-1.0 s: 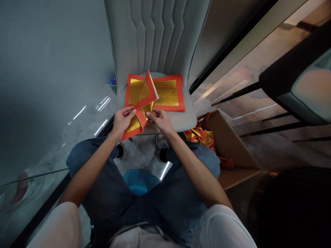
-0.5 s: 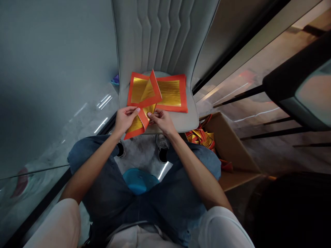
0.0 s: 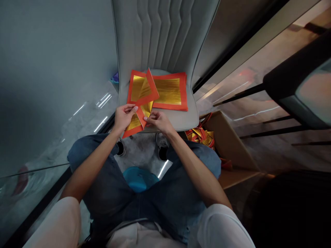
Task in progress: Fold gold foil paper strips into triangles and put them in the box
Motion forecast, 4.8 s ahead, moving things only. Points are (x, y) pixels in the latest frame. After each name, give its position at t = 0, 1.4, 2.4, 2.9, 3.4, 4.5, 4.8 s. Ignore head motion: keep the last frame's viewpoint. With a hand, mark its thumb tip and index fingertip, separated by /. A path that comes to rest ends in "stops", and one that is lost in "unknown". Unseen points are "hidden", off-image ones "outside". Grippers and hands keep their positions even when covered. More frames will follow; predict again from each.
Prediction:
folded red and gold foil paper: (142, 107) (139, 113) (141, 117) (142, 116) (137, 118) (145, 95) (144, 118)
left hand: (139, 106)/(136, 106) (139, 111)/(135, 112) (140, 115)/(136, 117) (140, 116)/(135, 116) (136, 118)/(131, 116) (135, 99)/(135, 97) (138, 117)/(141, 118)
right hand: (142, 118)/(147, 118) (141, 116)/(146, 120) (147, 109)/(150, 113) (148, 108)/(151, 110) (148, 113)/(154, 113) (161, 111)/(168, 88) (158, 127)/(152, 121)

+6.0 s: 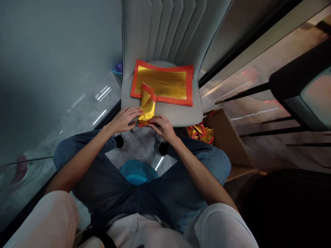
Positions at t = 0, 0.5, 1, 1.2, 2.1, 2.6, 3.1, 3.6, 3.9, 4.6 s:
folded red and gold foil paper: (147, 108) (147, 109) (147, 108) (149, 106) (150, 101) (150, 101) (150, 101) (150, 101) (150, 101) (148, 99)
left hand: (137, 122)/(145, 115) (139, 121)/(146, 118) (139, 121)/(147, 117) (141, 118)/(148, 114) (143, 119)/(145, 116) (143, 118)/(142, 119) (144, 118)/(142, 112) (149, 126)/(151, 115) (149, 127)/(152, 116) (147, 128)/(149, 114)
right hand: (149, 125)/(147, 122) (152, 125)/(150, 123) (153, 124)/(151, 125) (155, 121)/(151, 122) (153, 119)/(154, 120) (152, 118)/(154, 119) (151, 116)/(154, 119) (150, 116)/(154, 119) (150, 116)/(154, 117) (151, 117)/(152, 113)

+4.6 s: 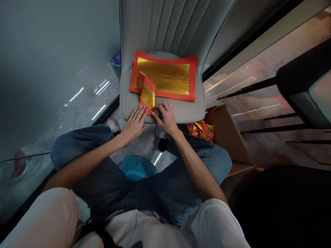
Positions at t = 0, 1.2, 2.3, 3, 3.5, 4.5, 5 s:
left hand: (146, 124)/(149, 110) (142, 127)/(148, 111) (141, 116)/(136, 113) (142, 116)/(137, 113) (141, 114)/(137, 113) (145, 129)/(149, 114) (143, 127)/(150, 115)
right hand: (151, 113)/(152, 109) (153, 117)/(149, 114) (152, 116)/(149, 115) (152, 116)/(149, 116) (152, 116)/(150, 116) (153, 117)/(150, 115) (155, 122)/(151, 114)

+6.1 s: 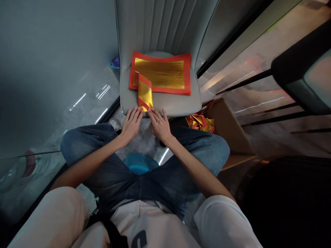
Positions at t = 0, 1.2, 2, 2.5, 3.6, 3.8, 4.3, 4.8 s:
folded red and gold foil paper: (145, 94) (144, 94) (145, 91) (145, 91) (150, 94) (147, 102) stops
left hand: (138, 124)/(143, 110) (135, 91)/(135, 92) (139, 95)/(136, 95) unknown
right hand: (152, 123)/(146, 110) (148, 121)/(145, 109) (147, 118)/(144, 107) (145, 116)/(143, 109) (160, 96)/(167, 81) (161, 110)/(161, 96) (154, 117)/(150, 107) (152, 120)/(147, 108)

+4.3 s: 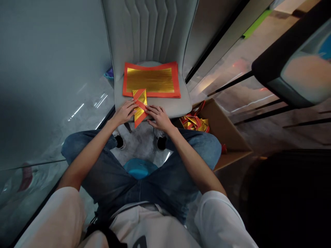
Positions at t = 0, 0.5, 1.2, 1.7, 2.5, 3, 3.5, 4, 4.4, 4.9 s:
folded red and gold foil paper: (140, 107) (140, 106) (141, 106) (140, 102) stops
left hand: (136, 111)/(139, 107) (137, 114)/(139, 106) (133, 120)/(139, 118) (135, 113)/(135, 108) (140, 119)/(138, 110) (143, 119)/(141, 107) (142, 119)/(140, 107) (142, 122)/(140, 106) stops
right hand: (148, 120)/(144, 111) (147, 123)/(141, 112) (144, 120)/(139, 114) (145, 114)/(144, 106) (145, 114)/(145, 106) (145, 114)/(145, 106) (144, 113)/(145, 106) (142, 110)/(143, 107) stops

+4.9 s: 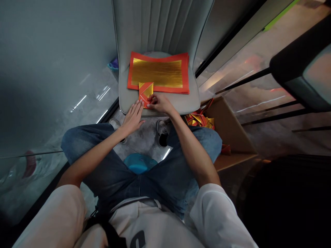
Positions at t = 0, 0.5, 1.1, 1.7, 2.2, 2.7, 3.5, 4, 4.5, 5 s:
left hand: (145, 119)/(144, 103) (143, 119)/(146, 104) (141, 119)/(147, 105) (142, 118)/(147, 103) (144, 118)/(146, 101) (147, 113)/(147, 101) (141, 104)/(146, 103) stops
right hand: (146, 107)/(148, 102) (150, 109)/(152, 101) (151, 108)/(151, 100) (151, 106)/(149, 103) (149, 116)/(145, 106) (152, 116)/(147, 107) (150, 105)/(149, 103) stops

